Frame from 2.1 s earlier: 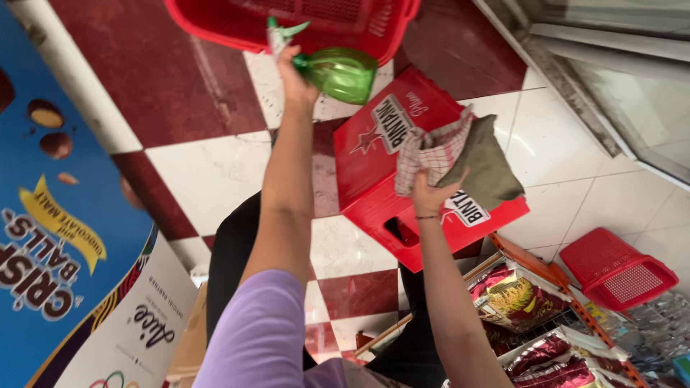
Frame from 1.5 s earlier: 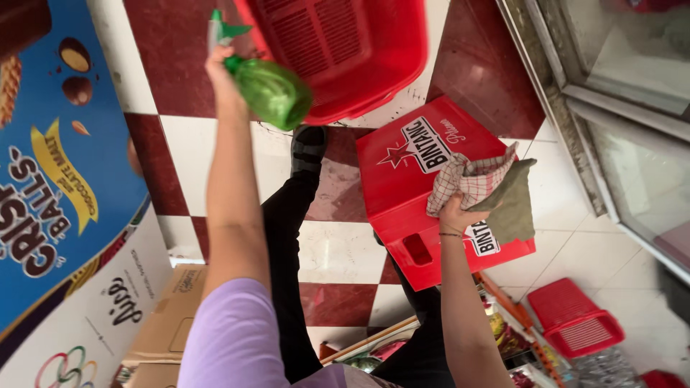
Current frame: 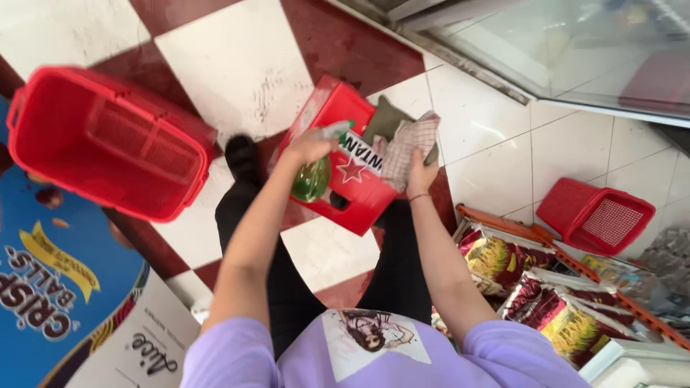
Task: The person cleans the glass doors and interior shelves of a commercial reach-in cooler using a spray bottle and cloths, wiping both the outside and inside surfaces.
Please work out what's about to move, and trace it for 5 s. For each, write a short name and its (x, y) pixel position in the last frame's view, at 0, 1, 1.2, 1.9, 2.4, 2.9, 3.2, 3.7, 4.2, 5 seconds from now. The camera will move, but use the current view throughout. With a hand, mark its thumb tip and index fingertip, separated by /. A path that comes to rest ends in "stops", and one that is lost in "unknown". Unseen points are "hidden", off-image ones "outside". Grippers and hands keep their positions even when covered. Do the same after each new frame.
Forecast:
green spray bottle: (313, 172) (275, 163) (284, 162) (298, 39) (592, 43) outside outside outside outside outside
red and white checkered cloth: (410, 149) (376, 167) (383, 173) (444, 109) (406, 115) (400, 92) (383, 83) (382, 79) (382, 70) (409, 63)
olive green cloth: (384, 121) (349, 144) (347, 151) (476, 136) (455, 124) (444, 116) (348, 54) (429, 105) (427, 99) (453, 98)
left hand: (336, 144)/(334, 146) (305, 133)/(294, 134) (318, 138)/(325, 124) (347, 1)/outside (652, 34)/outside unknown
right hand: (416, 149)/(436, 144) (387, 166)/(396, 162) (391, 173)/(397, 161) (452, 129)/(474, 101) (426, 123)/(456, 74) (412, 118)/(431, 76) (395, 109)/(414, 67) (394, 104)/(416, 56) (393, 95)/(415, 47) (422, 91)/(449, 45)

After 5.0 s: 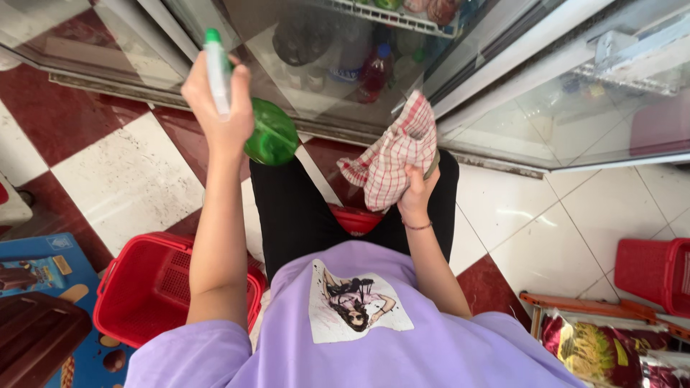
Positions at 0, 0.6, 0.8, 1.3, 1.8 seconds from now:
green spray bottle: (263, 127) (364, 199) (372, 202) (377, 220) hidden
red and white checkered cloth: (397, 153) (473, 168) (469, 170) (457, 176) (474, 181)
olive green cloth: (433, 164) (431, 156) (430, 160) (420, 164) (394, 184)
left hand: (239, 66)/(239, 66) (384, 181)/(371, 173) (384, 211)/(373, 193) (377, 232)/(380, 215) (389, 181)/(394, 145)
right hand: (410, 165)/(418, 136) (487, 187)/(501, 167) (483, 189)/(496, 168) (468, 198)/(480, 167) (461, 183)/(449, 161)

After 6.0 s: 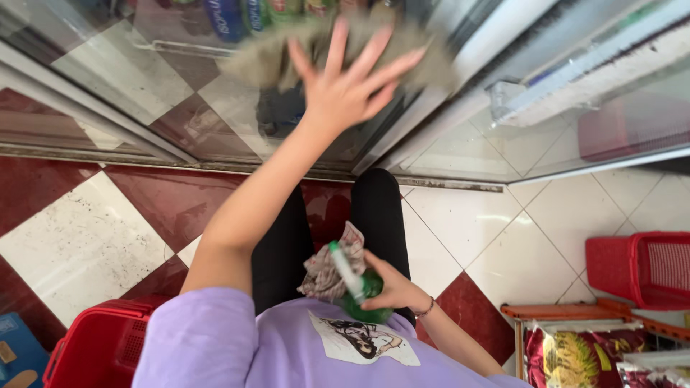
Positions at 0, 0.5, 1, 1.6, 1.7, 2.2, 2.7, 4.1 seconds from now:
green spray bottle: (367, 291) (388, 239) (378, 231) (356, 235) (356, 236) (400, 244) (423, 254) (405, 265)
red and white checkered cloth: (329, 269) (374, 185) (356, 176) (334, 182) (337, 182) (395, 191) (419, 202) (373, 223)
olive green cloth: (334, 56) (219, 35) (110, 16) outside outside (279, 117) outside (225, 127)
right hand: (362, 310)/(350, 250) (403, 255)/(420, 189) (402, 241)/(398, 178) (381, 244)/(379, 180) (383, 245)/(382, 181) (428, 257)/(420, 224) (449, 267)/(452, 217) (429, 266)/(415, 219)

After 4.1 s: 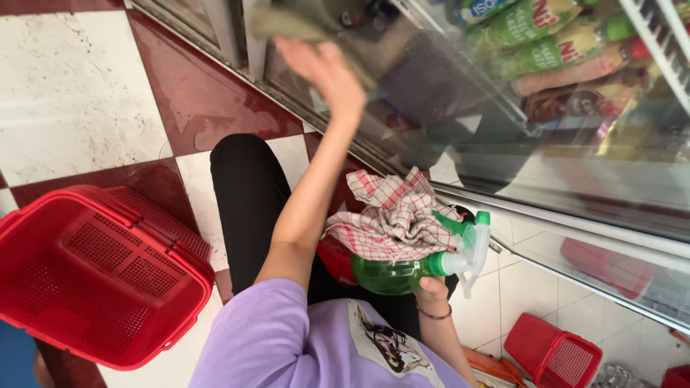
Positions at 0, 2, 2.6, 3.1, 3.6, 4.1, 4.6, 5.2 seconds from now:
green spray bottle: (401, 269) (391, 288) (375, 283) (378, 288) (372, 272) (391, 286) (404, 297) (383, 288)
red and white checkered cloth: (390, 216) (403, 242) (391, 240) (395, 245) (386, 225) (401, 235) (398, 254) (379, 248)
olive green cloth: (307, 41) (376, 122) (478, 132) (356, 123) (429, 86) (427, 170) (443, 195) (429, 191)
left hand: (332, 50)/(288, 38) (407, 155)/(429, 158) (483, 147)/(521, 161) (382, 132)/(401, 139) (430, 113)/(466, 119) (400, 164)/(428, 154) (422, 207)/(435, 194) (433, 207)/(452, 180)
right hand: (425, 282)/(431, 233) (415, 309)/(407, 289) (400, 302)/(395, 282) (399, 305)/(398, 282) (396, 286)/(402, 251) (421, 300)/(429, 252) (432, 300)/(433, 242) (425, 273)/(408, 227)

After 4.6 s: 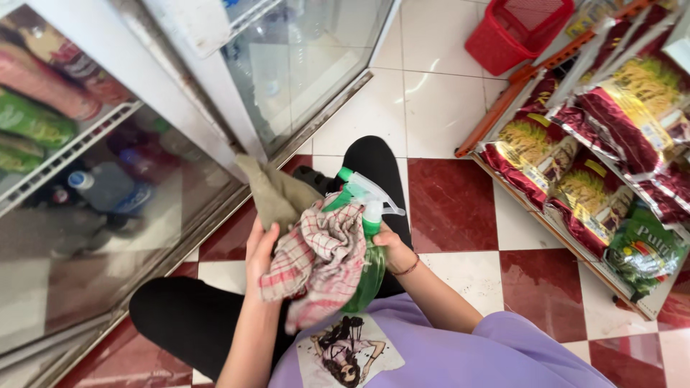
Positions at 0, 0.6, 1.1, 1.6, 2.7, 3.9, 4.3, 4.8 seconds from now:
green spray bottle: (367, 264) (360, 270) (336, 275) (345, 246) (339, 227) (336, 236) (335, 238) (331, 241)
red and white checkered cloth: (321, 259) (319, 262) (293, 258) (18, 128) (220, 204) (151, 187) (104, 265) outside
olive green cloth: (278, 194) (279, 196) (285, 195) (302, 216) (302, 207) (293, 224) (278, 222) (281, 232)
left hand: (278, 225)/(279, 197) (268, 233)/(248, 202) (280, 273)/(271, 225) (111, 160)/(91, 123) (237, 200)/(238, 188) (192, 162)/(151, 171) (114, 238)/(88, 252) outside
right hand: (374, 243)/(334, 205) (359, 225)/(315, 219) (341, 234)/(312, 222) (357, 204)/(327, 195) (344, 189)/(322, 185) (330, 199)/(310, 196) (331, 197)/(305, 195) (322, 202)/(300, 200)

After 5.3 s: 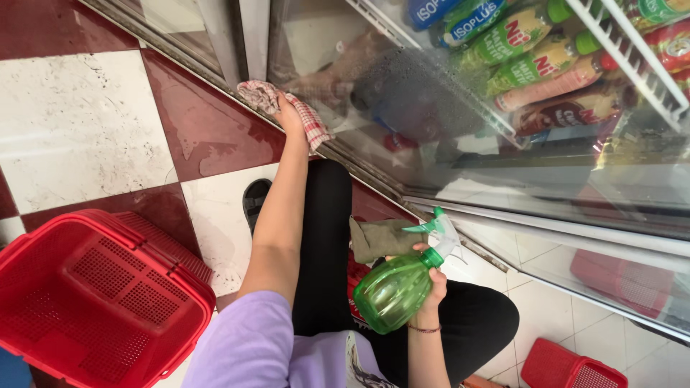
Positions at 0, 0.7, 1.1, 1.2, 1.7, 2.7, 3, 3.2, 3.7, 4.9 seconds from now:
green spray bottle: (396, 289) (386, 281) (386, 281) (383, 278) (381, 284) (386, 286) (409, 281) (411, 303) (395, 286) hidden
red and white checkered cloth: (286, 111) (287, 87) (303, 84) (387, 90) (354, 127) (371, 158) (397, 211) (404, 262) (445, 252) (461, 185)
olive green cloth: (384, 237) (374, 228) (374, 230) (374, 228) (380, 240) (401, 245) (443, 244) (466, 241) (461, 242) (439, 161)
left hand: (278, 89)/(287, 91) (324, 102)/(291, 88) (340, 101)/(304, 93) (406, 135)/(392, 99) (368, 158)/(374, 133) (357, 181)/(378, 165) (381, 211)/(408, 194) (407, 253)/(436, 240) (438, 297)/(467, 232) unknown
right hand: (433, 267)/(416, 245) (423, 259)/(406, 238) (422, 260)/(404, 241) (420, 260)/(403, 240) (418, 272)/(404, 252) (426, 283)/(414, 265) (445, 298)/(441, 271) (443, 315)/(447, 268) (399, 263)/(412, 243) (445, 188)/(443, 179)

